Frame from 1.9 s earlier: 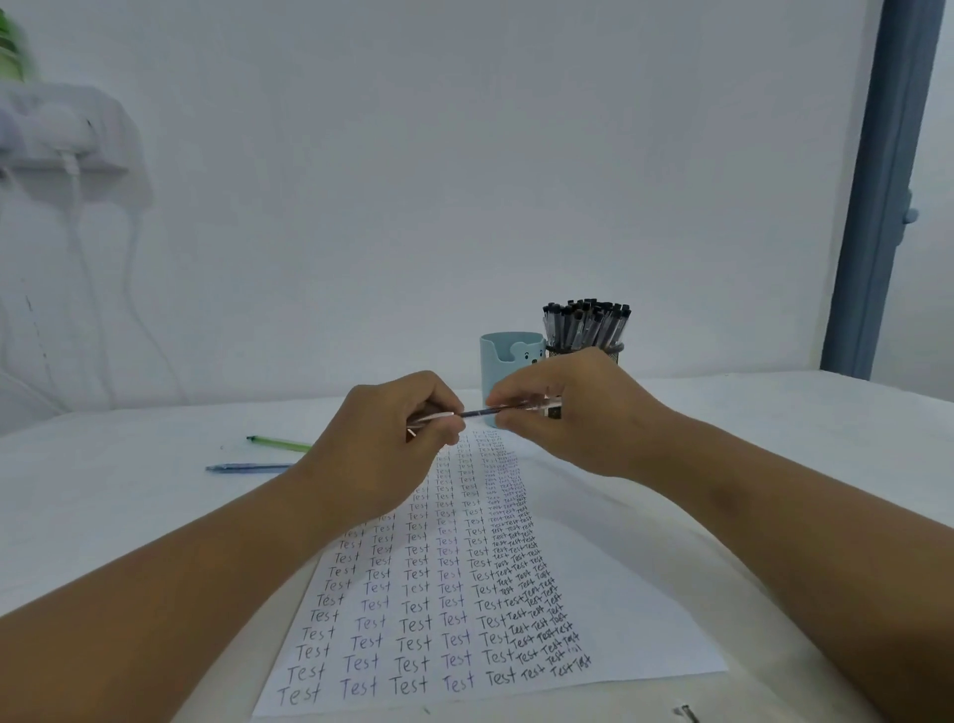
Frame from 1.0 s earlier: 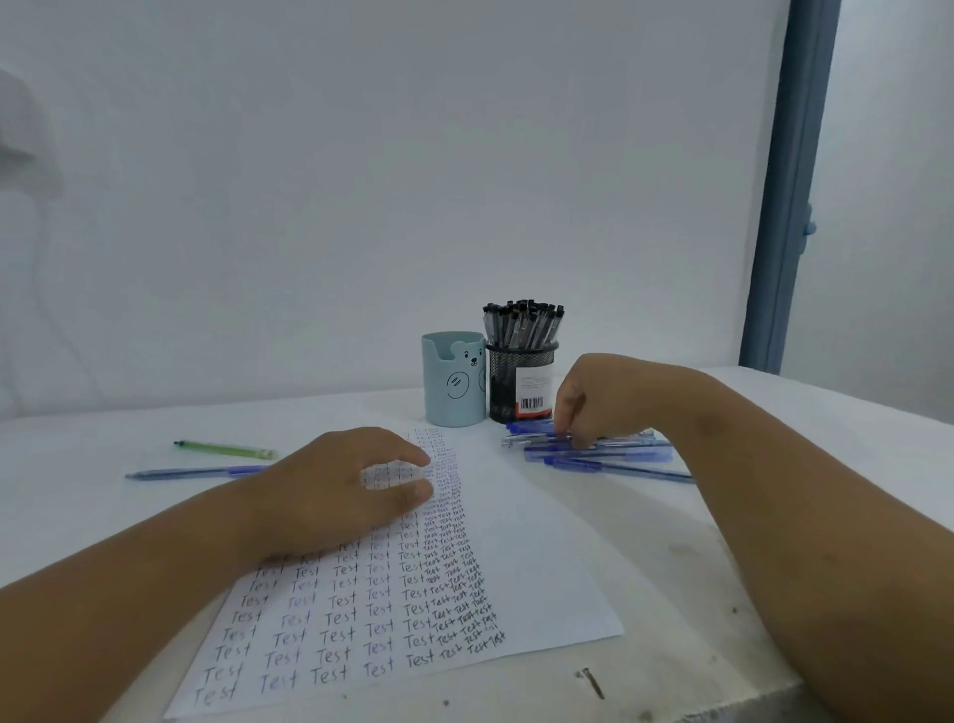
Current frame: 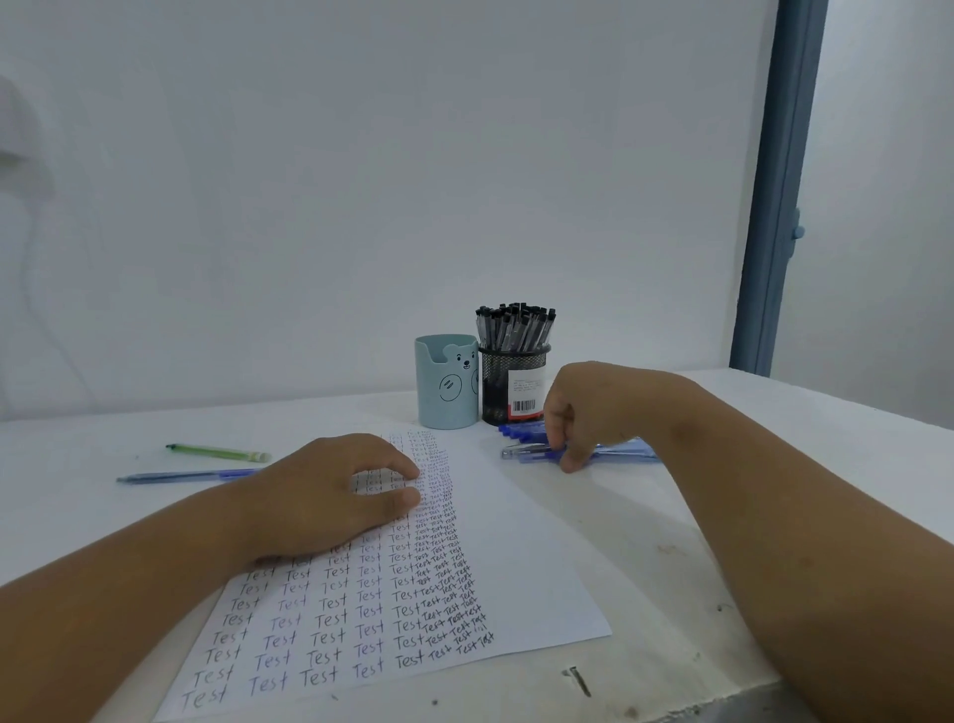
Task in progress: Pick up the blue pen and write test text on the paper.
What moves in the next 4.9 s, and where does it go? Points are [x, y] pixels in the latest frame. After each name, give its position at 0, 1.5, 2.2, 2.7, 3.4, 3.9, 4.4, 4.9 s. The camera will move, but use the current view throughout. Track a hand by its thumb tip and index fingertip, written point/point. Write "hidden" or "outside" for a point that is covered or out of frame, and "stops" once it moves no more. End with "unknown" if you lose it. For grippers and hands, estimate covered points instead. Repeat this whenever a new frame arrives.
blue retractable pen: [189, 476] [228, 478] [223, 377] [264, 404] [470, 377] [464, 386] stops
left hand: [421, 495]/[424, 476] [236, 451]/[268, 455] [237, 341]/[248, 351] [232, 347]/[241, 368] [408, 499]/[398, 462] stops
right hand: [565, 469]/[558, 448] [352, 485]/[352, 488] [371, 470]/[360, 473] [375, 447]/[364, 436] [448, 414]/[442, 426] [443, 417]/[443, 423] [443, 420]/[444, 428] [442, 420]/[442, 432]

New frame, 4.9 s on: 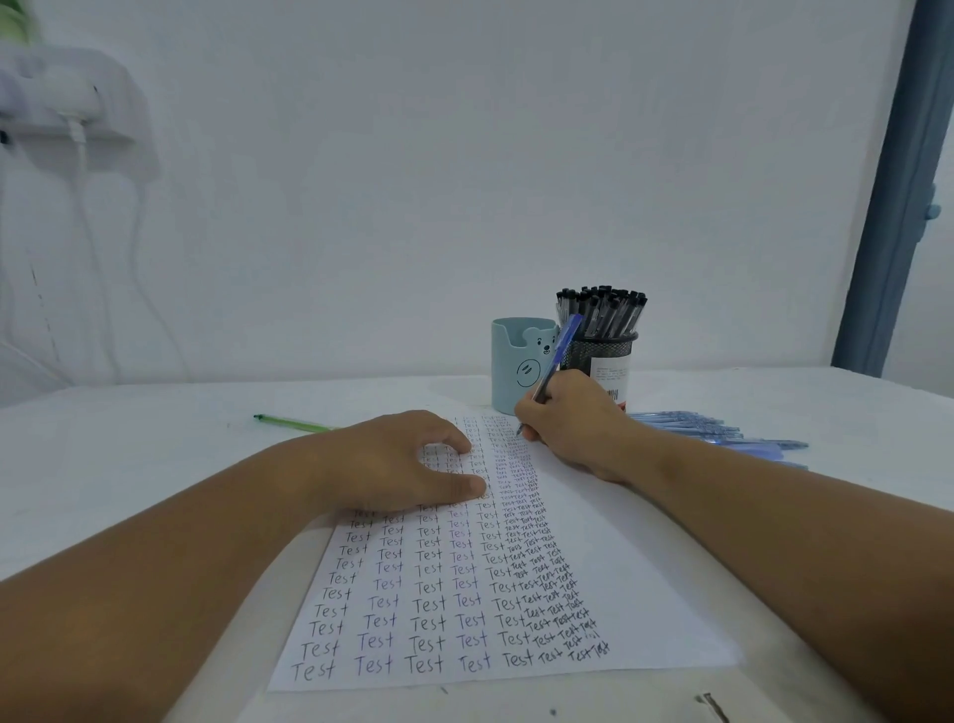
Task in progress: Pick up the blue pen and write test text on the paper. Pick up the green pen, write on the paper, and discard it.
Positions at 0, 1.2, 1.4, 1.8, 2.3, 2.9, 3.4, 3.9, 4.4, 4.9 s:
blue retractable pen: [552, 373] [554, 369] [555, 371] [577, 346] [573, 326] [528, 390] [541, 393] [650, 420] hidden hidden
green pen: [301, 425] [301, 425] [301, 425] [301, 425] [301, 425] [301, 425] [301, 425] [301, 425] [301, 425] [345, 405]
left hand: [490, 481]/[481, 445] [489, 479]/[479, 445] [488, 480]/[479, 445] [487, 481]/[478, 446] [487, 480]/[479, 446] [488, 481]/[479, 446] [486, 481]/[478, 448] [488, 479]/[479, 450] [488, 477]/[477, 447] [333, 428]/[369, 423]
right hand: [522, 406]/[521, 418] [527, 404]/[529, 416] [529, 405]/[530, 415] [545, 361]/[535, 386] [566, 345]/[542, 331] [506, 389]/[502, 400] [541, 399]/[522, 389] [659, 399]/[627, 404] [623, 392]/[601, 399] [461, 457]/[453, 452]

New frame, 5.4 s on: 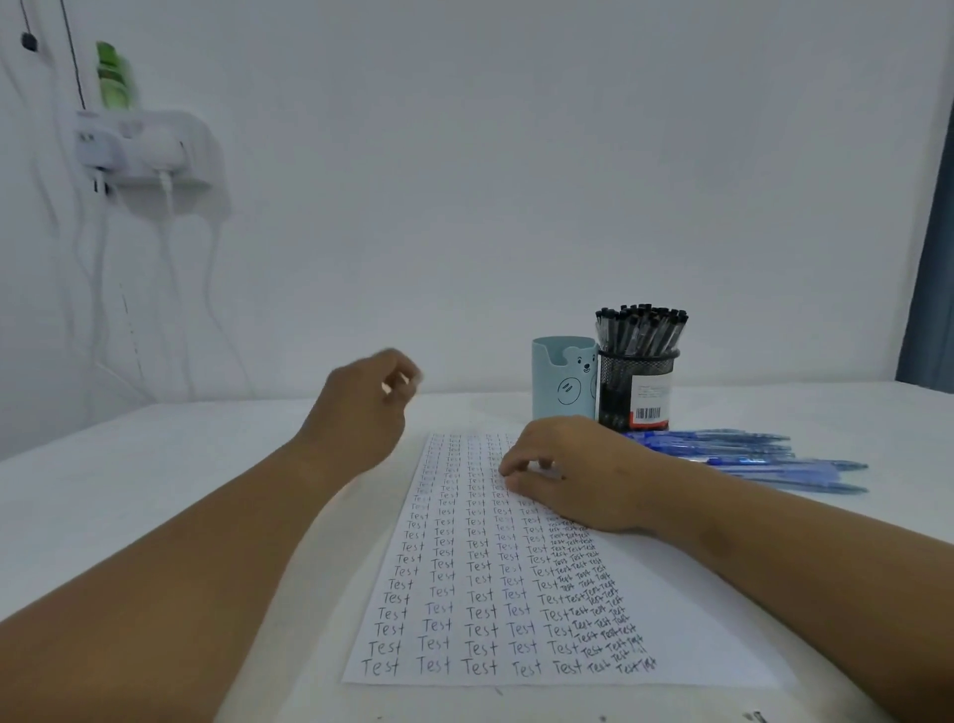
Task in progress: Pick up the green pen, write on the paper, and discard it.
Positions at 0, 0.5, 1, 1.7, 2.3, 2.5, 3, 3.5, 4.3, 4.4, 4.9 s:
green pen: [436, 405] [478, 386] [603, 378] [592, 396] [598, 385] [587, 383] [600, 358] outside hidden hidden outside
left hand: [401, 384]/[415, 385] [447, 351]/[441, 346] [508, 478]/[505, 462] [507, 481]/[506, 466] [505, 481]/[506, 465] [507, 461]/[507, 448] [540, 400]/[543, 399] outside unknown
right hand: [503, 474]/[497, 475] [508, 429]/[509, 413] [576, 409]/[571, 411] [569, 417]/[568, 416] [576, 396]/[569, 417] [563, 396]/[557, 419] [573, 363]/[572, 376] outside unknown

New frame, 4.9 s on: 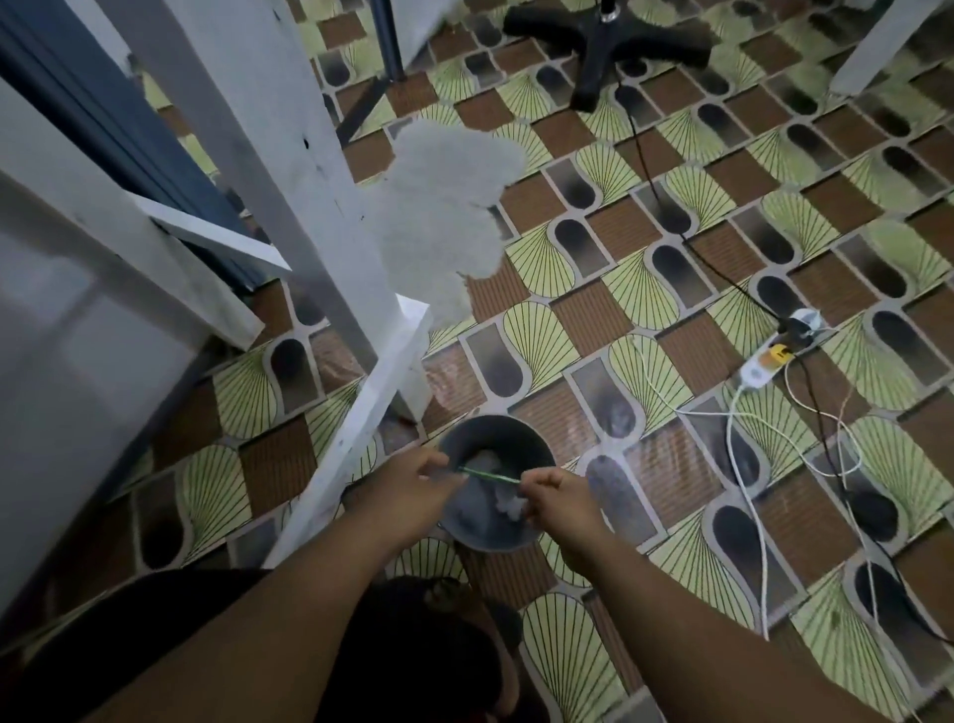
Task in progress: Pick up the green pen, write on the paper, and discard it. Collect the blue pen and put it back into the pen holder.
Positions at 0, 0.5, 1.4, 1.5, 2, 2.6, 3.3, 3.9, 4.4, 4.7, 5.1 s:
left hand: [464, 470]/[456, 463] [442, 455]/[452, 450] unknown
right hand: [528, 489]/[518, 489] [508, 481]/[498, 494] unknown

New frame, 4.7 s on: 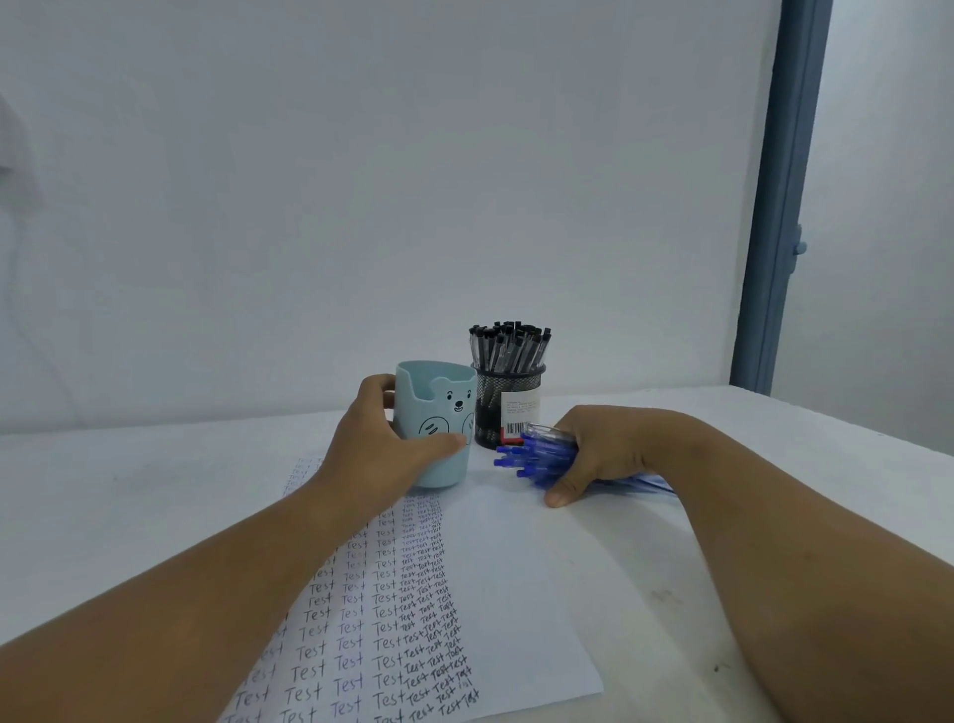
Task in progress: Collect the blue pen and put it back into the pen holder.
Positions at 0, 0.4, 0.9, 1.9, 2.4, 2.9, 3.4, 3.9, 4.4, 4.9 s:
bunch of blue pens: [575, 462] [572, 458] [563, 429] [565, 369] [595, 343] [593, 356] [562, 397] [550, 402] [544, 403] [593, 317]
light blue bear pen holder: [435, 423] [439, 425] [437, 426] [440, 428] [440, 428] [441, 428] [440, 429] [441, 429] [440, 429] [457, 416]
left hand: [463, 434]/[412, 377] [465, 436]/[415, 379] [465, 437]/[417, 380] [469, 442]/[421, 382] [469, 442]/[423, 383] [471, 443]/[421, 382] [469, 443]/[419, 380] [471, 442]/[421, 379] [471, 443]/[422, 381] [487, 457]/[449, 373]
right hand: [543, 507]/[563, 483] [539, 497]/[551, 477] [541, 452]/[549, 448] [543, 349]/[554, 348] [562, 315]/[581, 299] [546, 317]/[591, 306] [532, 384]/[542, 375] [514, 390]/[524, 385] [510, 407]/[517, 410] [553, 296]/[567, 301]

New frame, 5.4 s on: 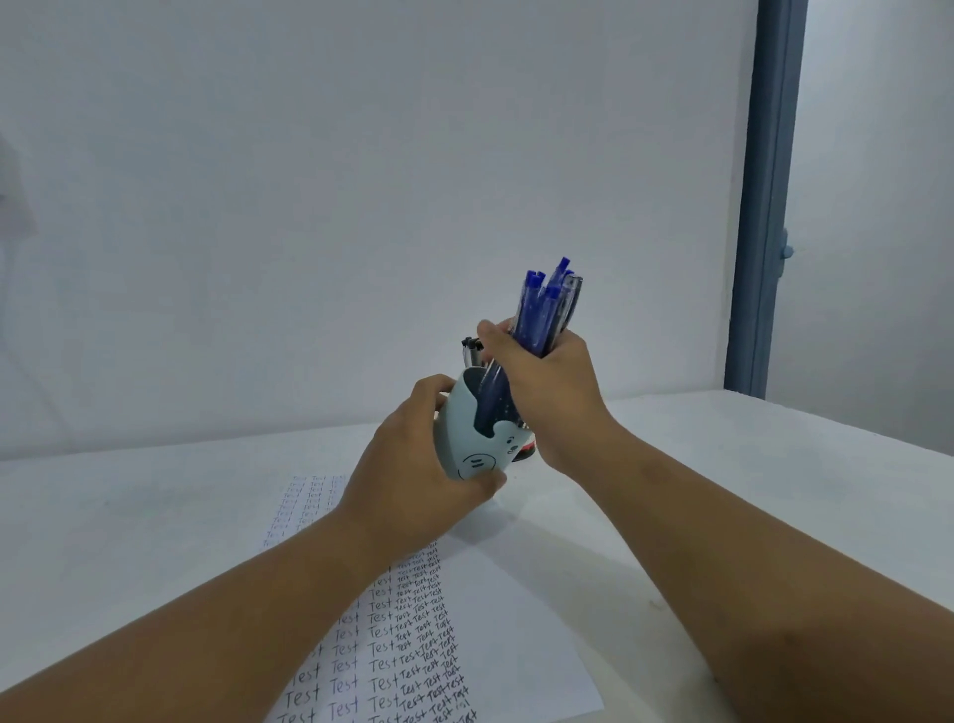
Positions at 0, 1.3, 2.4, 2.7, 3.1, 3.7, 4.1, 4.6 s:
bunch of blue pens: [526, 347] [503, 383] [456, 362] [404, 351] [404, 372] [397, 382] [384, 383] [364, 388]
light blue bear pen holder: [477, 432] [471, 432] [435, 419] [400, 404] [415, 408] [408, 417] [394, 418] [375, 424]
left hand: [509, 474]/[470, 391] [510, 465]/[456, 386] [467, 429]/[409, 372] [426, 413]/[375, 367] [439, 415]/[390, 378] [431, 428]/[385, 386] [425, 430]/[372, 388] [400, 435]/[351, 392]
right hand: [482, 320]/[495, 330] [474, 328]/[493, 319] [491, 341]/[483, 340] [452, 476]/[455, 451] [452, 503]/[455, 483] stops

